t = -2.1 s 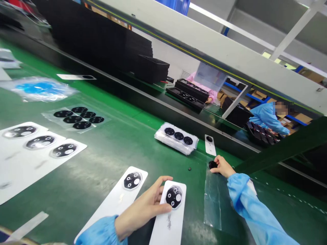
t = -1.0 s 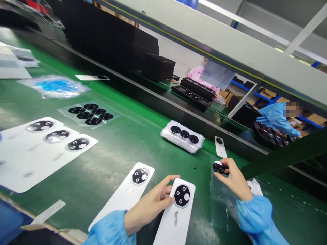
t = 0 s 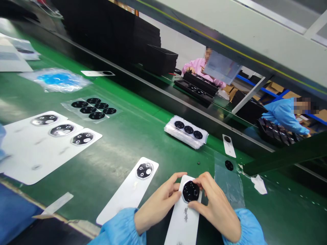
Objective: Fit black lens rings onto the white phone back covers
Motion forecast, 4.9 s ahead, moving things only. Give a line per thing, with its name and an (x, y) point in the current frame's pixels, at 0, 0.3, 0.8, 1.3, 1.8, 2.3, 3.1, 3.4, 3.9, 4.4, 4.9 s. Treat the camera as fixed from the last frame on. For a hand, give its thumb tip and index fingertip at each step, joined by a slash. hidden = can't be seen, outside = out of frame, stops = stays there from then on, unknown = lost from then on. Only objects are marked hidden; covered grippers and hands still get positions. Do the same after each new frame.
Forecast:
white phone back cover: (185, 217) (185, 217) (185, 217) (182, 218) (181, 218) (178, 219) (179, 215) (180, 216) (179, 219) (179, 216) (176, 221)
black lens ring: (191, 192) (191, 192) (191, 192) (190, 194) (189, 193) (187, 194) (187, 190) (189, 192) (190, 194) (191, 194) (190, 200)
left hand: (186, 191)/(188, 176) (186, 190)/(188, 176) (186, 190)/(189, 176) (183, 188)/(187, 176) (185, 187)/(187, 174) (184, 187)/(185, 175) (184, 183)/(184, 176) (190, 201)/(187, 175) (193, 199)/(190, 178) (192, 198)/(189, 173) (189, 202)/(194, 175)
right hand: (194, 202)/(193, 189) (193, 201)/(193, 189) (193, 203)/(194, 191) (189, 206)/(193, 195) (187, 204)/(192, 196) (186, 207)/(191, 194) (190, 196)/(191, 190) (194, 191)/(195, 197) (198, 186)/(200, 202) (200, 188)/(197, 196) (195, 195)/(199, 201)

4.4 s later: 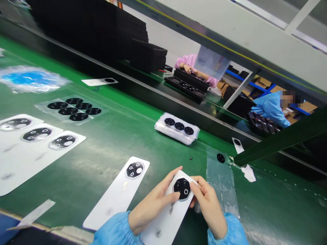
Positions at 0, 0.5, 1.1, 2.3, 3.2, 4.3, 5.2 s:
white phone back cover: (170, 211) (167, 216) (167, 210) (168, 168) (161, 157) (163, 161) (162, 175)
black lens ring: (181, 189) (181, 194) (181, 188) (185, 173) (177, 164) (178, 166) (180, 168)
left hand: (182, 192)/(181, 168) (179, 196)/(185, 170) (181, 192)/(185, 169) (184, 181)/(185, 178) (178, 169)/(178, 166) (180, 169)/(179, 170) (175, 182)/(173, 175)
right hand: (190, 182)/(188, 189) (185, 189)/(190, 194) (192, 173)/(188, 186) (187, 178)/(184, 175) (180, 169)/(176, 168) (179, 168)/(178, 170) (186, 167)/(184, 163)

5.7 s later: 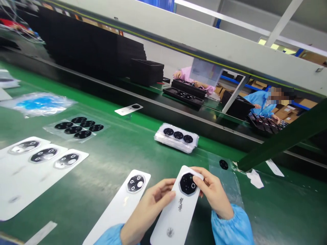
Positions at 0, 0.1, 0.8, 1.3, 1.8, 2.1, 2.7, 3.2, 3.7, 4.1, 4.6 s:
black lens ring: (188, 184) (188, 184) (187, 185) (186, 185) (186, 185) (186, 186) (185, 186) (182, 183) stops
left hand: (178, 190)/(181, 184) (184, 193)/(186, 187) (183, 191)/(182, 191) (184, 192)/(181, 192) (185, 192)/(181, 192) (184, 192)/(180, 193) (184, 192)/(179, 192) (183, 189)/(180, 188) (184, 190)/(187, 182) (183, 190)/(188, 183) (182, 189)/(190, 181)
right hand: (193, 176)/(187, 171) (192, 176)/(187, 172) (190, 176)/(185, 174) (190, 176)/(185, 174) (190, 177)/(185, 173) (190, 177)/(185, 173) (189, 178)/(184, 174) (194, 177)/(192, 175) (193, 184)/(194, 177) (190, 187)/(190, 177) (188, 191)/(186, 175)

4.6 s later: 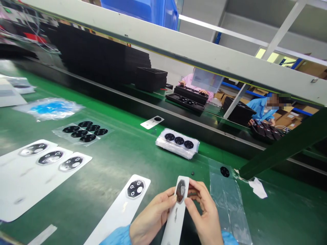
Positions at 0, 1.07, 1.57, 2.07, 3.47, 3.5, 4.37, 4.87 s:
white phone back cover: (176, 215) (181, 213) (183, 200) (181, 200) (188, 199) (188, 199) (189, 184) (189, 194)
black lens ring: (181, 191) (184, 190) (182, 181) (184, 180) (187, 178) stops
left hand: (182, 195)/(190, 188) (185, 191)/(184, 175) (188, 184)/(182, 163) (184, 179)/(184, 162) (191, 181)/(188, 161) (191, 181)/(188, 161) (186, 187)/(188, 161) (188, 179)/(191, 158)
right hand: (188, 198)/(187, 181) (188, 203)/(189, 178) (185, 192)/(182, 183) (191, 184)/(189, 185) (197, 187)/(193, 195) (197, 187)/(193, 195) (193, 189)/(187, 193) (197, 185)/(193, 191)

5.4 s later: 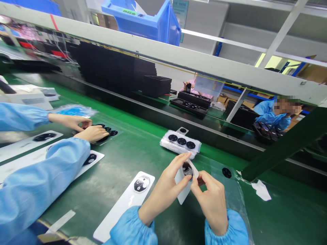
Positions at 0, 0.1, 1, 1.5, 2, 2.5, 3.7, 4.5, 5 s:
white phone back cover: (185, 183) (185, 182) (186, 188) (186, 189) (185, 184) (186, 180) (187, 173) (185, 177) (184, 180)
left hand: (188, 175)/(192, 154) (188, 174)/(192, 154) (187, 176)/(194, 157) (189, 179)/(194, 166) (187, 178)/(189, 161) (188, 178)/(187, 159) (181, 179)/(188, 155) (187, 176)/(191, 156) (189, 182)/(190, 156)
right hand: (196, 178)/(194, 186) (196, 178)/(193, 186) (199, 177)/(198, 188) (198, 182)/(197, 194) (196, 183)/(193, 192) (196, 183)/(191, 188) (196, 180)/(190, 183) (194, 178)/(192, 183) (195, 174)/(191, 177)

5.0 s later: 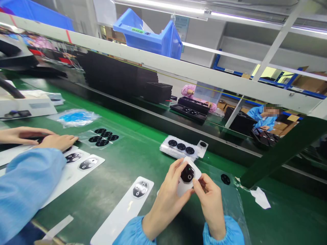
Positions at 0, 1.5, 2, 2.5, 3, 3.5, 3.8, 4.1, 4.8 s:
white phone back cover: (183, 185) (174, 199) (180, 195) (183, 194) (184, 194) (183, 191) (183, 186) (184, 188) (183, 190)
black lens ring: (188, 173) hidden (187, 179) (189, 179) (189, 180) (188, 176) stops
left hand: (188, 187)/(189, 162) (184, 182)/(192, 170) (192, 194)/(193, 170) (194, 195)/(192, 170) (195, 197)/(193, 170) (190, 187)/(190, 166) (187, 184)/(189, 166) (188, 187)/(191, 167) (187, 180)/(189, 166)
right hand: (194, 179)/(190, 182) (190, 191)/(189, 199) (195, 184)/(198, 194) (197, 182)/(205, 184) (198, 183)/(205, 183) (195, 177)/(195, 181) (192, 181)/(190, 177) (192, 181)/(191, 180) (192, 183)/(190, 187)

